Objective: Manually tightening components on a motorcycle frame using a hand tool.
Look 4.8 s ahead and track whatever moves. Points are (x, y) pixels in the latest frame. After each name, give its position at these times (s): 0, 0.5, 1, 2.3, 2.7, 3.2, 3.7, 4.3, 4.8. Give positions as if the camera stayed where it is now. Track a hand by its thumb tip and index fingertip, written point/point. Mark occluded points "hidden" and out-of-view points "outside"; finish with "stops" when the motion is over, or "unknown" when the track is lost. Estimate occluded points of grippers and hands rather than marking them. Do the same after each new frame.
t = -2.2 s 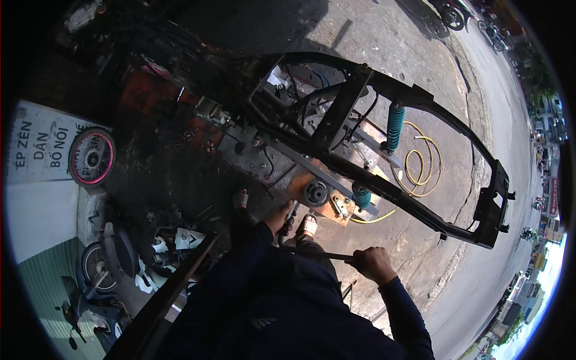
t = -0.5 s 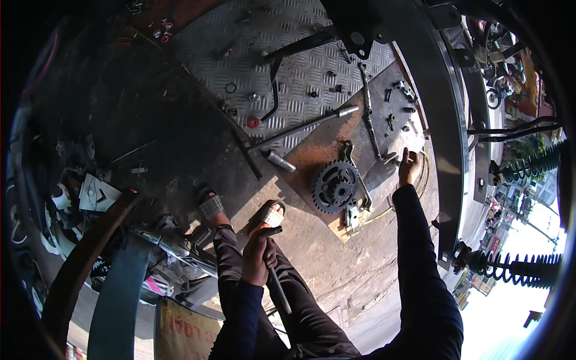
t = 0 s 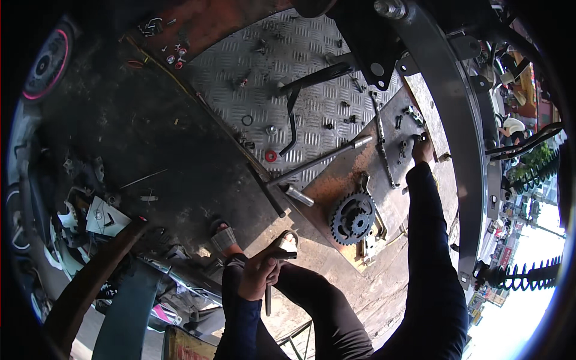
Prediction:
L-shaped socket wrench: (269, 279) (286, 303) (360, 331) (460, 355) (414, 357) (443, 333) (393, 350) (411, 313) (391, 337)
short steel socket: (419, 138) (357, 221) (393, 275) (444, 306) (384, 338) (495, 290) (458, 297) (458, 264) (438, 283)
left hand: (279, 256)/(292, 256) (295, 260)/(295, 246) (387, 282)/(386, 260) (432, 308)/(435, 301) (379, 330)/(382, 327) (480, 296)/(475, 292) (450, 297)/(437, 300) (440, 269)/(436, 271) (433, 278)/(431, 272)
right hand: (423, 135)/(430, 132) (363, 216)/(354, 208) (395, 271)/(389, 258) (489, 355)/outside outside outside/(412, 354) outside (387, 351)/(379, 342) (385, 352)/(372, 358)

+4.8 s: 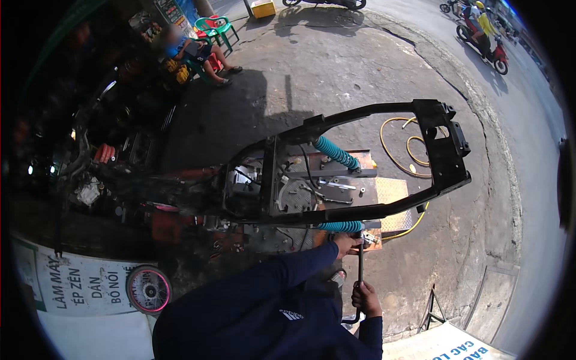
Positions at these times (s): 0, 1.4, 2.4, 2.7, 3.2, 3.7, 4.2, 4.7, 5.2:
L-shaped socket wrench: (361, 274) (357, 278) (351, 281) (353, 282) (359, 278) (363, 280) (362, 279) (347, 296) (408, 296)
short steel socket: (362, 240) (361, 233) (359, 235) (358, 234) (358, 233) (358, 234) (358, 233) (349, 258) (365, 272)
left hand: (363, 239)/(364, 236) (366, 233)/(367, 238) (362, 237)/(362, 239) (363, 237)/(362, 239) (365, 238)/(365, 240) (364, 239)/(364, 240) (363, 238)/(363, 240) (359, 259)/(356, 259) (368, 269)/(369, 273)
right hand: (363, 282)/(356, 288) (354, 303)/(354, 311) (341, 312)/(349, 317) (344, 307)/(346, 312) (364, 301)/(358, 310) (353, 304)/(361, 312) (358, 310)/(363, 314) (343, 318)/(345, 318) (391, 285)/(382, 297)

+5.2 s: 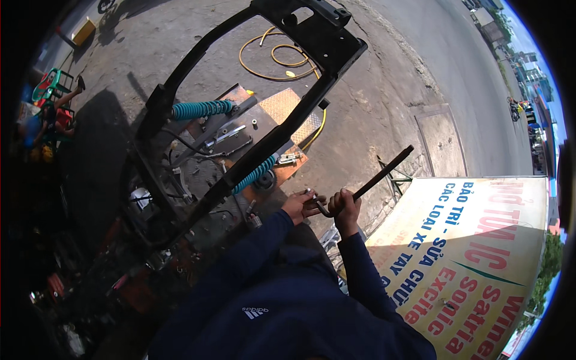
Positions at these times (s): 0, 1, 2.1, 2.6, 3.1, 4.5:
L-shaped socket wrench: (367, 187) (330, 163) (312, 168) (329, 163) (325, 155) (330, 156)
short steel socket: (311, 193) (281, 168) hidden (285, 170) (283, 167) (280, 166)
left hand: (311, 189)/(315, 191) (273, 166)/(281, 165) (282, 169)/(286, 168) (279, 172)/(284, 168) (277, 165)/(282, 162) (275, 169)/(281, 168)
right hand: (344, 190)/(344, 205) (358, 139)/(353, 145) (323, 154)/(321, 154) (354, 144)/(352, 144) (351, 129)/(353, 126) (353, 143)/(355, 136)

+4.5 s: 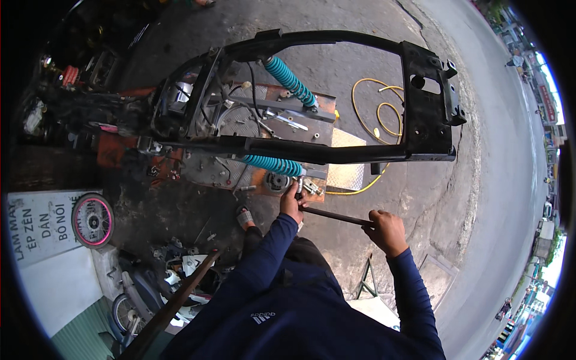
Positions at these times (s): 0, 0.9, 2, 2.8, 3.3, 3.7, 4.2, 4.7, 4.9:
L-shaped socket wrench: (340, 217) (335, 214) (335, 217) (334, 214) (349, 235) (424, 205) (424, 138) (392, 67) (375, 49)
short steel socket: (300, 184) (301, 185) (299, 193) (301, 189) (315, 207) (414, 178) (405, 126) (376, 65) (363, 49)
left hand: (294, 183)/(299, 187) (300, 177)/(305, 181) (296, 185)/(304, 187) (298, 182)/(304, 186) (314, 199)/(319, 203) (410, 177)/(415, 178) (408, 124)/(403, 128) (379, 66)/(376, 69) (367, 51)/(363, 53)
right hand: (366, 225)/(373, 222) (369, 217)/(371, 220) (371, 221)/(376, 224) (373, 220)/(377, 220) (386, 240)/(388, 239) (432, 213)/(435, 211) (430, 156)/(432, 159) (392, 71)/(388, 76) (370, 52)/(367, 59)

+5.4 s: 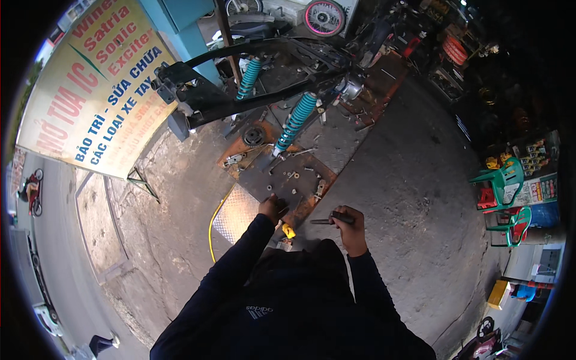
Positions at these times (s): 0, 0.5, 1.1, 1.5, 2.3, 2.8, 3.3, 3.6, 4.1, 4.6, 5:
L-shaped socket wrench: (331, 220) (331, 186) (335, 198) (341, 193) (325, 192) (322, 196) (318, 192) (318, 194) (322, 193) (307, 184) (311, 182)
short steel socket: (280, 206) (277, 197) (281, 208) (289, 182) (279, 162) (283, 162) (282, 160) (280, 162) (283, 160) (279, 162) (285, 158)
left hand: (274, 190)/(279, 193) (267, 198)/(277, 194) (268, 210)/(277, 205) (285, 177)/(289, 178) (283, 164)/(286, 160) (300, 172)/(299, 172) (311, 179)/(310, 178) (312, 180)/(309, 179) (313, 178)/(311, 179) (309, 178)/(306, 177) (309, 172)/(307, 173)
right hand: (333, 219)/(340, 225) (367, 169)/(366, 179) (375, 191)/(370, 189) (377, 199)/(371, 195) (351, 208)/(349, 205) (337, 218)/(339, 215) (334, 218)/(336, 215) (330, 209)/(331, 207) (328, 206)/(327, 203) (322, 195)/(322, 189) (318, 192)/(320, 185)

